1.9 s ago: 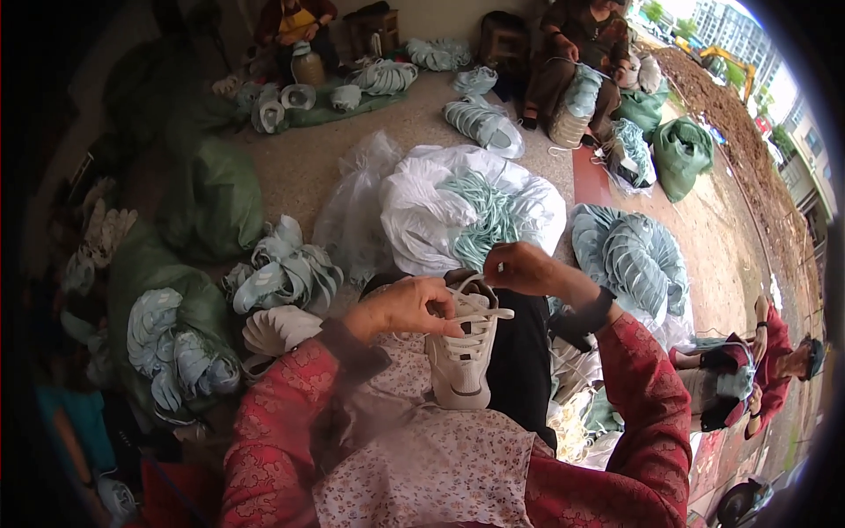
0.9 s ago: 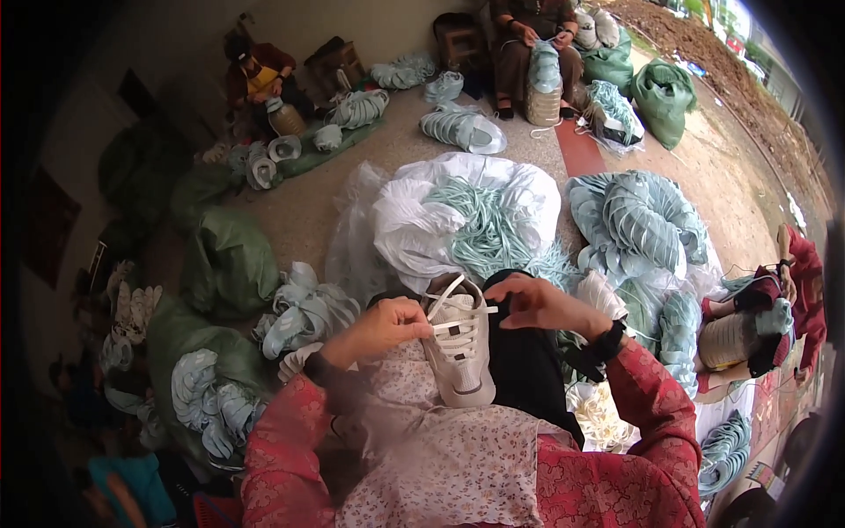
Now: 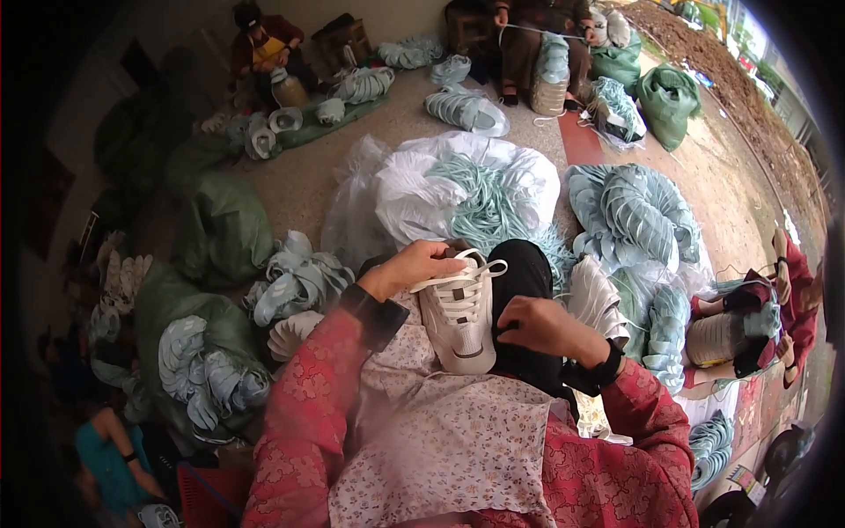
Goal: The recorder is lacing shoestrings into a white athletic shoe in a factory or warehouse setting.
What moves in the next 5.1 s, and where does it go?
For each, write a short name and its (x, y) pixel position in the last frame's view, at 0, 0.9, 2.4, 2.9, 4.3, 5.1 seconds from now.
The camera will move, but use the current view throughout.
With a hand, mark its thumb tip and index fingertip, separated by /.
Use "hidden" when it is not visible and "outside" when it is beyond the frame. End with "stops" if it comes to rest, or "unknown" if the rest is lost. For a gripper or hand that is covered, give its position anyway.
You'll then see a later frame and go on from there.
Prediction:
white athletic shoe upper: (458, 317) (370, 282) hidden hidden hidden hidden
white athletic shoe upper: hidden (455, 316) (462, 313) (462, 314) (459, 311) (469, 303)
flat white shoelace: (461, 280) (343, 238) hidden hidden hidden hidden
bundle of cream shoelaces: (591, 416) (591, 416) (591, 416) (591, 416) (587, 394) (620, 378)
left hand: (462, 267)/(457, 270) (307, 229)/(316, 220) (449, 265)/(437, 241) (447, 275)/(444, 251) (471, 319)/(464, 257) (513, 346)/(532, 280)
right hand: (505, 339)/(505, 325) (478, 284)/(476, 285) (484, 267)/(488, 275) (473, 274)/(473, 270) (573, 412)/(572, 416) (649, 372)/(632, 372)

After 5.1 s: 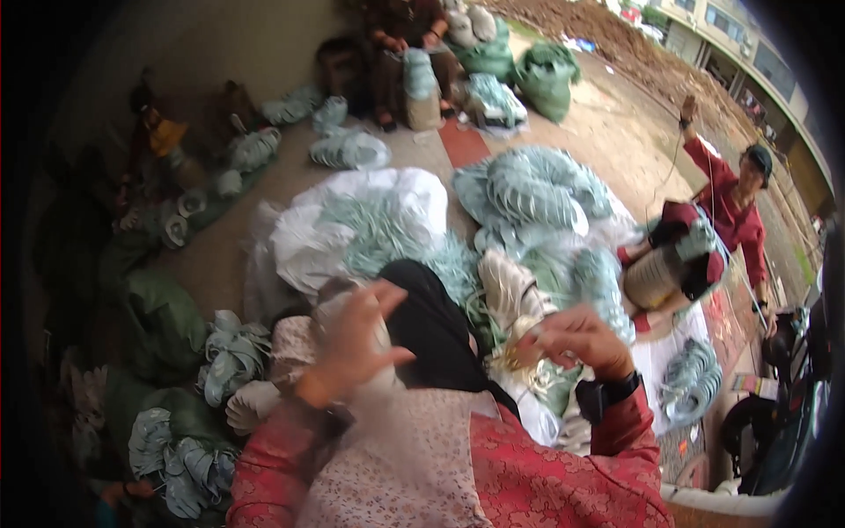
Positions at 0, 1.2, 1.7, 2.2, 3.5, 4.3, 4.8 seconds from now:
flat white shoelace: hidden hidden (387, 345) (339, 337) (362, 328) (401, 353) (385, 392)
bundle of cream shoelaces: (528, 354) (419, 332) (435, 338) (524, 345) (576, 383) stops
left hand: (409, 357)/(402, 292) (396, 336)/(395, 330) (379, 352)/(372, 360) (127, 316)/(137, 332) (286, 347)/(287, 360) (157, 384)/(160, 385) (154, 379)/(163, 371)
right hand: (544, 339)/(527, 345) (422, 366)/(411, 344) (429, 354)/(420, 331) (542, 346)/(543, 334) (464, 306)/(455, 329) (604, 306)/(601, 296) (686, 285)/(685, 275)

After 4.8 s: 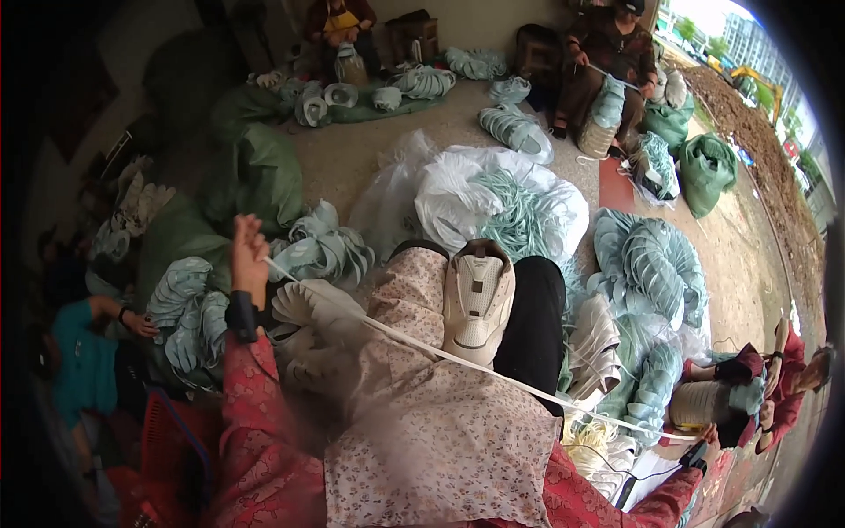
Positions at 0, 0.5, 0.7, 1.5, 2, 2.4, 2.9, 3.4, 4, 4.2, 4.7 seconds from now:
white athletic shoe upper: (477, 304) (477, 304) (481, 305) (479, 304) (479, 304) (483, 308) (484, 306) (486, 307) (488, 308) stops
left hand: (236, 217)/(250, 216) (474, 233)/(474, 233) (483, 236)/(483, 238) (456, 221)/(461, 217) (463, 285)/(466, 275) (476, 317)/(472, 306) (472, 322)/(479, 311) (474, 324)/(481, 314) (472, 326)/(481, 312) (472, 326)/(480, 311) (467, 321)/(473, 308)
right hand: (713, 429)/(717, 420) (525, 254)/(518, 254) (503, 247)/(500, 249) (544, 255)/(535, 250) (539, 323)/(535, 322) (504, 327)/(503, 322) (502, 328)/(499, 322) (505, 329)/(499, 322) (495, 328)/(493, 320) stops

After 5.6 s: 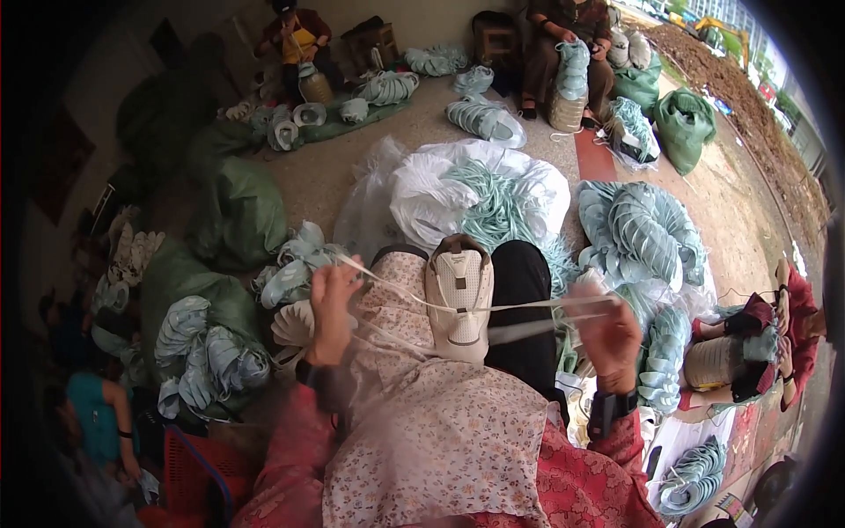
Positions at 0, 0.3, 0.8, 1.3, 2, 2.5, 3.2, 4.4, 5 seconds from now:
flat white shoelace: (461, 310) (466, 313) (443, 315) (467, 312) (459, 312) (471, 312) (481, 324) (475, 306) (467, 297)
left hand: (340, 266)/(347, 269) (342, 261)/(334, 278) (203, 364)/(201, 367) (241, 289)/(240, 272) (404, 335)/(393, 336) (468, 302)/(470, 296) (458, 314)/(465, 310) (467, 304)/(477, 296) (465, 298)/(470, 291)
right hand: (624, 301)/(610, 303) (722, 341)/(720, 339) (696, 351)/(692, 341) (665, 323)/(657, 320) (489, 314)/(492, 317) (480, 310)/(477, 320) (481, 310)/(482, 301) (478, 307)/(472, 288) (485, 308)/(471, 289)

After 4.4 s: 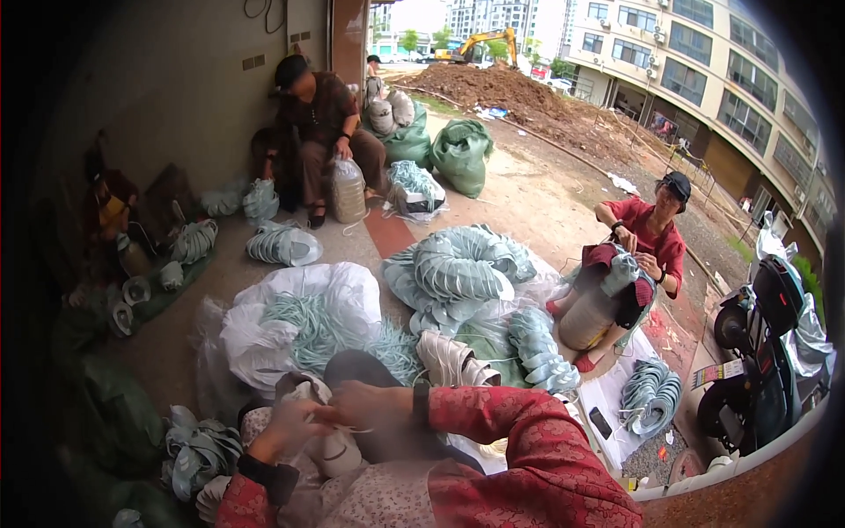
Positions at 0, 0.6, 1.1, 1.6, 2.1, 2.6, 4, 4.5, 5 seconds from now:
flat white shoelace: (334, 425) (325, 420) (275, 440) (321, 435) (315, 439) (319, 431) (296, 446) (327, 433) (332, 430)
left hand: (327, 427)/(331, 416) (323, 422)/(325, 414) (199, 445)/(200, 439) (168, 492)/(151, 482) (199, 447)/(207, 448) (269, 447)/(271, 452) (267, 450)/(265, 449) (308, 445)/(304, 446) (313, 443)/(308, 448)
right hand: (337, 424)/(322, 412) (344, 422)/(323, 413) (342, 427)/(329, 419) (391, 414)/(387, 416) (359, 399)/(354, 398) outside (322, 429)/(319, 423) (440, 354)/(435, 354) (425, 390)/(415, 386)

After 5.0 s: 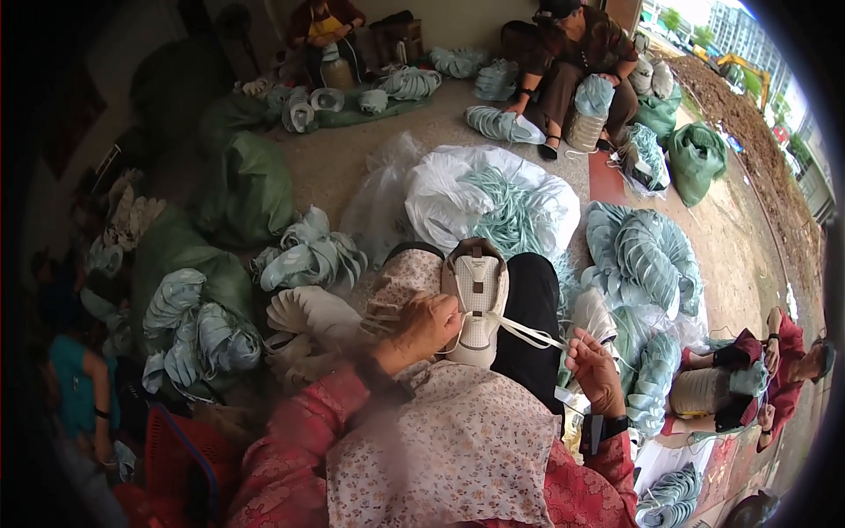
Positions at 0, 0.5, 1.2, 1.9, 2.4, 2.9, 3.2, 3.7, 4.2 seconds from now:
flat white shoelace: (482, 315) (488, 317) (483, 317) (500, 318) (483, 317) (481, 318) (475, 313) (473, 318) (483, 318)
left hand: (458, 315)/(449, 316) (462, 309)/(460, 290) (453, 321)/(450, 303) (484, 314)/(472, 307) (438, 280)/(441, 293) (252, 218)/(266, 232) (364, 224)/(389, 224) (454, 257)/(466, 264) (465, 273)/(466, 276)
right hand: (583, 342)/(577, 331) (558, 336)/(558, 328) (466, 308)/(461, 305) (621, 224)/(610, 235) (550, 352)/(557, 344) (602, 291)/(592, 295) (580, 239)/(570, 241) (477, 254)/(467, 250) (487, 247)/(477, 248)

